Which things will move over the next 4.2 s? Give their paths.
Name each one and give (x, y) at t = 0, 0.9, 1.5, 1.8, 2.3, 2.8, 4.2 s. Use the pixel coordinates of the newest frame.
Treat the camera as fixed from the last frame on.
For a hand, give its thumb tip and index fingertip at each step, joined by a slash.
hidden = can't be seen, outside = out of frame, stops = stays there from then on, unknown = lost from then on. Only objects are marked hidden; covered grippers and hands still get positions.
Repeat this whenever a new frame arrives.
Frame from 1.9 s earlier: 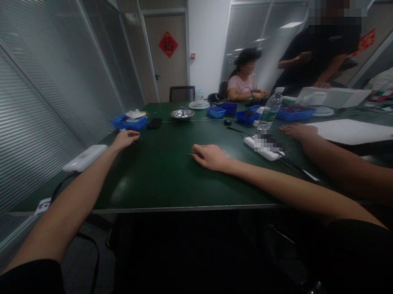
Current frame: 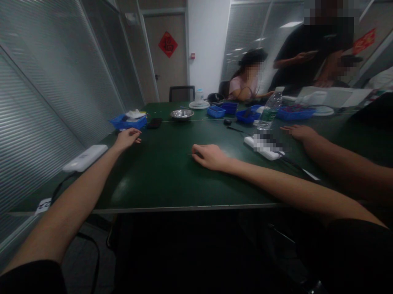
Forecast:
left hand: (141, 135)/(142, 134) (141, 135)/(143, 135) (133, 132)/(137, 134) (138, 136)/(139, 134) (140, 137)/(142, 137) (127, 129)/(131, 128) (132, 135)/(130, 133)

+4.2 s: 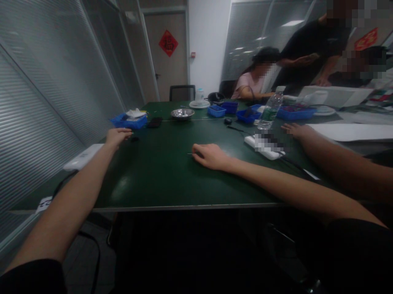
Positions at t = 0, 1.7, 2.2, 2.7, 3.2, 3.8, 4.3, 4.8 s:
small black disc: (134, 139) hidden (136, 138) (145, 139) (185, 155) stops

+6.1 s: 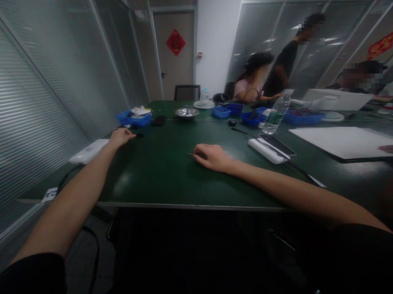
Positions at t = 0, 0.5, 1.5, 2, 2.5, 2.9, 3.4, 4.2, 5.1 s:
small black disc: (140, 136) (140, 136) (140, 136) (140, 136) (140, 136) (139, 136) (141, 136) (189, 157) (191, 157)
left hand: (136, 136)/(131, 137) (130, 135)/(130, 133) (138, 134)/(138, 133) (142, 135)/(140, 133) (143, 135)/(140, 134) (140, 135)/(141, 133) (144, 137)/(143, 135) (187, 157)/(188, 155) (190, 160)/(194, 153)

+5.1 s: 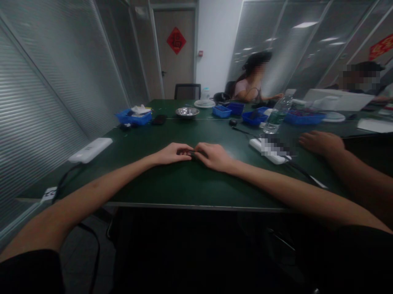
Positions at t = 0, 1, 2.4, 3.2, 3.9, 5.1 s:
small black disc: (192, 157) (137, 134) (191, 156) (190, 157) (191, 157) (137, 134)
left hand: (191, 160)/(195, 153) (140, 134)/(140, 133) (189, 158)/(195, 153) (188, 159)/(197, 146) (188, 158)/(196, 148) (138, 134)/(138, 133)

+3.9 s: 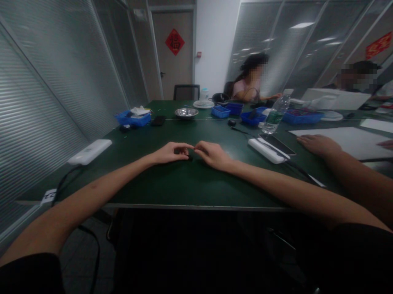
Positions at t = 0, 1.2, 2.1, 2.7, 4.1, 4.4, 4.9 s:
small black disc: (190, 158) (136, 135) (187, 154) (188, 155) (191, 156) (191, 156) (163, 134)
left hand: (188, 159)/(195, 149) (137, 135)/(137, 135) (185, 155)/(188, 153) (186, 157)/(189, 155) (188, 158)/(194, 153) (188, 157)/(191, 155) (162, 135)/(161, 133)

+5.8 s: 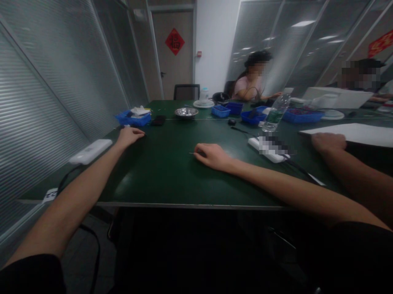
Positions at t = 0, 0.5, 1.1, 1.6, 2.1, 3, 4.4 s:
small black disc: (144, 135) (185, 150) (187, 153) (190, 156) (191, 156) (190, 159) (193, 157)
thin metal needle: (192, 153) (191, 153) (192, 153) (192, 154) (192, 150) (198, 143) (206, 135)
left hand: (143, 136)/(142, 135) (183, 151)/(187, 146) (185, 155)/(188, 153) (187, 156)/(190, 155) (188, 158)/(193, 152) (188, 159)/(196, 143) (192, 161)/(193, 154)
right hand: (196, 156)/(196, 154) (196, 157)/(195, 154) (196, 157)/(194, 155) (195, 158)/(193, 155) (195, 155)/(194, 153) (199, 145)/(199, 146) (207, 135)/(208, 138)

